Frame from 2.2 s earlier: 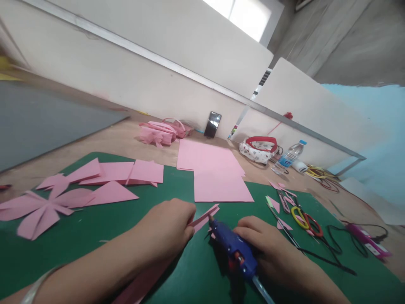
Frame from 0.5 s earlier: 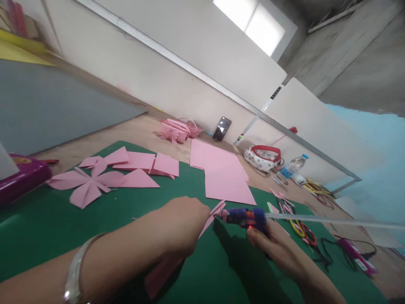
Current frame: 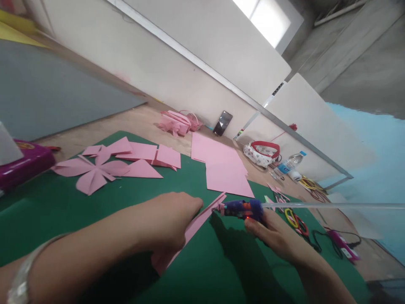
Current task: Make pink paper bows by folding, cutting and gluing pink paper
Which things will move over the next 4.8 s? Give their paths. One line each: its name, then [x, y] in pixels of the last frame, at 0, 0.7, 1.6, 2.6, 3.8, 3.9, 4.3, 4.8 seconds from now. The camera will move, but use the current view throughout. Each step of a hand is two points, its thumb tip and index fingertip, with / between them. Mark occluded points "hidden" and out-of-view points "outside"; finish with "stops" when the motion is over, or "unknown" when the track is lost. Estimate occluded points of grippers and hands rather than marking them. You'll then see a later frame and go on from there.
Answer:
blue hot glue gun: [244, 209] [226, 237] [216, 252] [219, 237] [218, 238] [218, 238] [214, 241] [238, 214]
left hand: [174, 240]/[189, 229] [169, 249]/[180, 247] [165, 240]/[187, 236] [178, 237]/[188, 240] [178, 234]/[190, 237] [178, 235]/[192, 238] [176, 235]/[190, 236] [176, 234]/[188, 238]
right hand: [244, 219]/[245, 227] [229, 259]/[223, 256] [216, 283]/[203, 268] [222, 259]/[221, 259] [219, 259]/[220, 262] [218, 262]/[218, 263] [216, 268]/[210, 264] [240, 227]/[239, 231]

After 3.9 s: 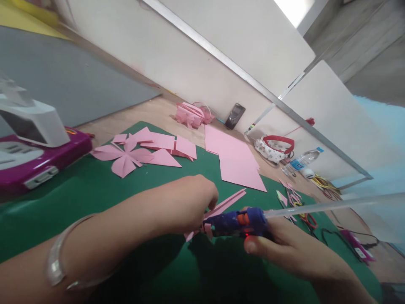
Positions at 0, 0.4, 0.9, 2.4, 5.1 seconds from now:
blue hot glue gun: [239, 224] [236, 225] [256, 203] [262, 200] [331, 219]
narrow folded pink paper strip: [216, 212] [215, 213] [213, 215] [213, 215] [234, 218]
left hand: [201, 218]/[213, 222] [199, 218]/[210, 220] [199, 217]/[209, 222] [194, 214]/[210, 221] unknown
right hand: [242, 244]/[239, 245] [241, 248]/[232, 246] [259, 216]/[256, 220] [262, 209]/[273, 225] [239, 239]/[235, 229]

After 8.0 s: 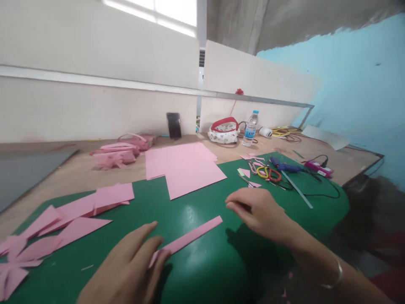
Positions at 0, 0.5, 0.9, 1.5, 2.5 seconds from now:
narrow folded pink paper strip: hidden [184, 212] [183, 195] [176, 179] [97, 157]
right hand: [230, 203]/[227, 205] [191, 217]/[194, 221] [206, 192]/[208, 199] [207, 175]/[210, 179] [199, 189]/[198, 194]

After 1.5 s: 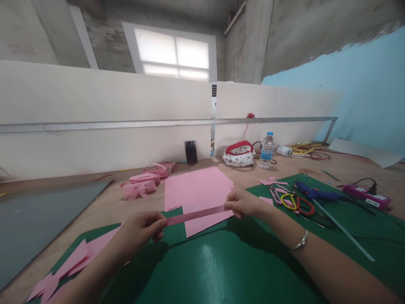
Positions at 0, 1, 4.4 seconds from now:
narrow folded pink paper strip: [195, 215] [130, 194] [137, 210]
large pink paper sheet: [205, 207] [209, 210] [204, 221]
left hand: [173, 218]/[164, 233] [109, 205]/[104, 206] [191, 237]/[191, 221]
right hand: [226, 208]/[229, 213] [218, 225]/[218, 232] [219, 233]/[219, 234]

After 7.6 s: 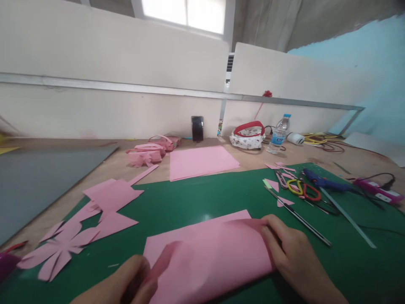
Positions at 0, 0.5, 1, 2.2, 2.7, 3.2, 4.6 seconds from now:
large pink paper sheet: [212, 258] [206, 257] [211, 253] [208, 259] [211, 262] [204, 211] [204, 220]
right hand: [263, 226]/[261, 236] [257, 231]/[258, 241] [264, 232]/[259, 236] [219, 231]/[222, 234] [223, 240]/[225, 235] [227, 196]/[231, 197] [223, 196]/[223, 202]

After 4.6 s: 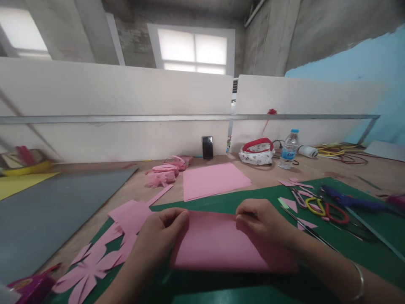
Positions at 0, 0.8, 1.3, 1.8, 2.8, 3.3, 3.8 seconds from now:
large pink paper sheet: [221, 244] [219, 260] [212, 256] [221, 258] [231, 258] stops
left hand: [191, 212]/[191, 222] [196, 235]/[191, 248] [194, 239]/[194, 243] [213, 240]/[217, 251] [234, 276]/[236, 236] outside/[245, 243] outside/[244, 243]
right hand: [239, 217]/[239, 224] [253, 223]/[249, 226] [250, 217]/[244, 222] [248, 219]/[246, 220] [247, 219]/[246, 219] [248, 218]/[248, 220] [246, 300]/[240, 283]

